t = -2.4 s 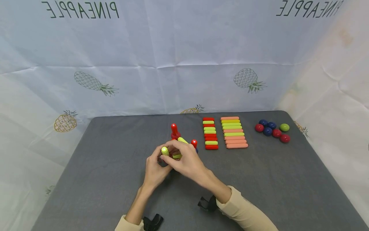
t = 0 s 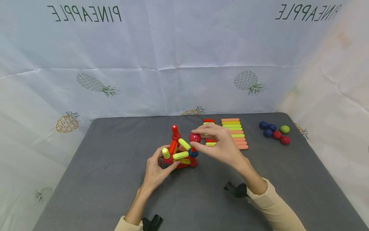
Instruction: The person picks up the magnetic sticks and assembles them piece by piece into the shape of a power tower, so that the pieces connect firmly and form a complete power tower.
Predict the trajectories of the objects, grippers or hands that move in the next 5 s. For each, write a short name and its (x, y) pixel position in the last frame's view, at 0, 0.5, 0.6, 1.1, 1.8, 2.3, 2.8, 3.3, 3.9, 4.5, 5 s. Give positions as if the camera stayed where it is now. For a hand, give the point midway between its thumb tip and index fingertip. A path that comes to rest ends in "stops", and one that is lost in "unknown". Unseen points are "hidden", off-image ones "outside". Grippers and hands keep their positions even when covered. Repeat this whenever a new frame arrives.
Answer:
red magnetic ball: (195, 138) (194, 142) (194, 142) (194, 141) (194, 142) (194, 141) (194, 141) (194, 141) (194, 141) (194, 141) (190, 157)
green magnetic ball: (285, 130) (285, 130) (285, 130) (285, 130) (284, 129) (286, 114) (227, 103) (165, 145) (163, 147) stops
right hand: (193, 141) (191, 145) (191, 145) (228, 120) (286, 125) (287, 111) (226, 104) (160, 150) (157, 150) (190, 142) (277, 115)

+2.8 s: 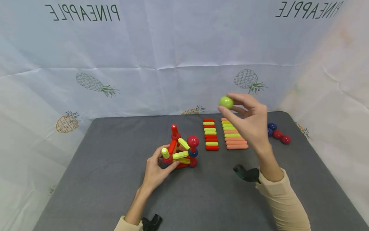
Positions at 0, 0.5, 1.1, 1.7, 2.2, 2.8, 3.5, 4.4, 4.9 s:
short yellow-green magnetic stick: (165, 153) hidden hidden (166, 154) (164, 154) (161, 142) (162, 142) (169, 137) (170, 134)
red magnetic ball: (193, 141) (193, 141) (193, 141) (193, 141) (190, 157) (175, 155) (176, 155) (165, 155) (160, 151)
green magnetic ball: (226, 103) (163, 146) (161, 147) (163, 146) (160, 146) (157, 134) (159, 133) (166, 128) (168, 125)
red magnetic ball: (285, 139) (285, 139) (285, 139) (285, 139) (286, 138) (286, 138) (248, 111) (191, 138) (190, 139)
left hand: (174, 156) (173, 159) (171, 159) (174, 159) (172, 159) (160, 151) (172, 155) (170, 155) (168, 156)
right hand: (225, 104) (158, 150) (156, 150) (189, 141) (277, 114) (287, 138) (248, 110) (188, 142) (224, 136)

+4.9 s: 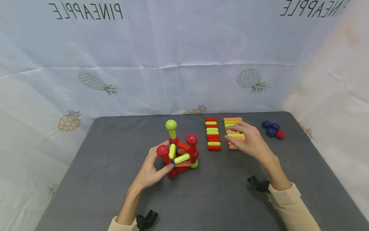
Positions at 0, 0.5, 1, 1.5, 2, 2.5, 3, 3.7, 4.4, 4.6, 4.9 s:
short yellow-green magnetic stick: (172, 134) (172, 134) (173, 134) (172, 134) (172, 134) (172, 134) (172, 134) (172, 134) (183, 133) (189, 140) (194, 149)
red magnetic ball: (163, 151) (163, 151) (164, 151) (164, 152) (164, 152) (164, 151) (164, 151) (166, 153) (160, 144) (159, 138) (165, 134)
green magnetic ball: (171, 125) (171, 125) (171, 125) (171, 125) (171, 125) (171, 125) (171, 125) (171, 124) (183, 123) (190, 131) (195, 140)
red magnetic ball: (192, 139) (192, 139) (192, 140) (192, 139) (192, 139) (192, 139) (192, 139) (193, 138) (190, 148) (181, 156) (172, 159)
long peach magnetic stick: (234, 148) (234, 148) (238, 148) (236, 133) (192, 151) (179, 157) (177, 157) (179, 153) (176, 153) (168, 151) (168, 146)
left hand: (170, 156) (171, 160) (171, 162) (172, 161) (172, 162) (172, 162) (172, 162) (173, 162) (162, 159) (161, 154) (166, 158)
right hand: (227, 136) (244, 151) (242, 151) (234, 138) (193, 153) (179, 161) (177, 161) (180, 160) (187, 165) (181, 174) (185, 178)

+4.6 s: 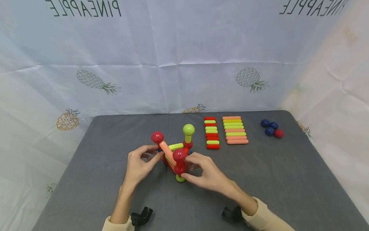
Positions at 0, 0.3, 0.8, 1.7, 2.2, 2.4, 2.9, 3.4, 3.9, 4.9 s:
short yellow-green magnetic stick: (188, 139) (193, 148) (193, 148) (192, 149) (192, 149) (193, 148) (193, 148) (193, 147) (193, 146) (191, 151)
red magnetic ball: (157, 137) (164, 132) (163, 132) (166, 128) (166, 127) (166, 127) (167, 127) (166, 126) (167, 126) (170, 124)
green magnetic ball: (189, 130) (194, 139) (194, 139) (194, 140) (192, 140) (193, 138) (193, 139) (193, 140) (194, 138) (194, 141)
red magnetic ball: (179, 155) (171, 158) (171, 158) (167, 153) (166, 153) (166, 152) (166, 152) (165, 152) (164, 152) (160, 150)
long peach magnetic stick: (167, 150) (166, 145) (167, 145) (167, 140) stops
long peach magnetic stick: (238, 141) (238, 141) (238, 141) (228, 131) (204, 140) (185, 149) (179, 154) (179, 155) (178, 153) (177, 153)
left hand: (160, 153) (165, 157) (171, 158) (169, 156) (169, 156) (169, 156) (169, 156) (168, 156) (165, 157) (164, 162)
right hand: (180, 173) (184, 177) (238, 143) (229, 136) (205, 145) (188, 154) (180, 161) (181, 161) (179, 159) (191, 160)

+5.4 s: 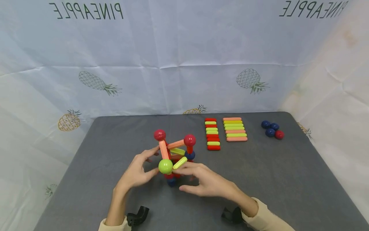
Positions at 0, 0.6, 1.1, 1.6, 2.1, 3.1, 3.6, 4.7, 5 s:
short yellow-green magnetic stick: hidden hidden hidden hidden (164, 168) hidden hidden (162, 163) (160, 160)
green magnetic ball: (165, 166) (162, 166) (163, 165) (163, 165) (160, 161) (161, 160) (161, 159) (159, 155) (158, 153)
red magnetic ball: (160, 135) (161, 134) (161, 134) (161, 133) (163, 130) (164, 128) (164, 128) (165, 128) (167, 126)
long peach magnetic stick: (164, 150) (164, 150) (164, 149) (164, 149) (165, 146) (164, 144) (164, 143) stops
long peach magnetic stick: (237, 139) (237, 139) (235, 142) (227, 130) (181, 155) (170, 160) (174, 159) (175, 156) (174, 155)
left hand: (161, 158) (169, 163) (169, 162) (170, 162) (166, 159) (160, 164) (161, 159) (170, 166) (168, 165)
right hand: (175, 184) (234, 142) (237, 143) (226, 134) (185, 159) (171, 164) (180, 163) (211, 151) (211, 152)

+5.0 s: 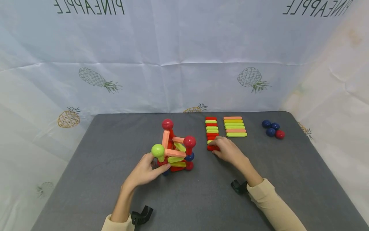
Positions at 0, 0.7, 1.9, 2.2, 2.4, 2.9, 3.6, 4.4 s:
short yellow-green magnetic stick: (161, 158) (161, 155) (161, 155) (161, 155) (162, 155) (160, 152) (161, 142) hidden
red magnetic ball: (190, 142) (190, 143) hidden hidden hidden (188, 149) (179, 154) (179, 153)
green magnetic ball: (158, 151) (158, 147) (158, 147) (158, 146) (158, 147) (157, 144) (160, 134) (164, 130)
red magnetic ball: (168, 124) (171, 123) (172, 122) (172, 122) (172, 123) (177, 123) (188, 127) (193, 128)
long peach magnetic stick: (178, 139) (180, 139) hidden hidden hidden hidden (186, 146) (188, 147)
long peach magnetic stick: (165, 139) (168, 137) (168, 135) (168, 135) (169, 135) (171, 135) (177, 135) (181, 135)
long peach magnetic stick: (175, 153) (175, 152) (170, 151) (170, 151) (172, 152) (174, 154) (168, 151) (169, 146)
short red magnetic stick: (212, 148) (212, 148) (173, 144) (174, 145) (174, 145) (172, 146) (169, 144) (171, 141)
left hand: (169, 163) (168, 160) (155, 150) (155, 150) (157, 151) (160, 158) (161, 151) (174, 152)
right hand: (211, 151) (211, 150) (168, 150) (170, 151) (171, 151) (182, 155) (208, 141) (210, 142)

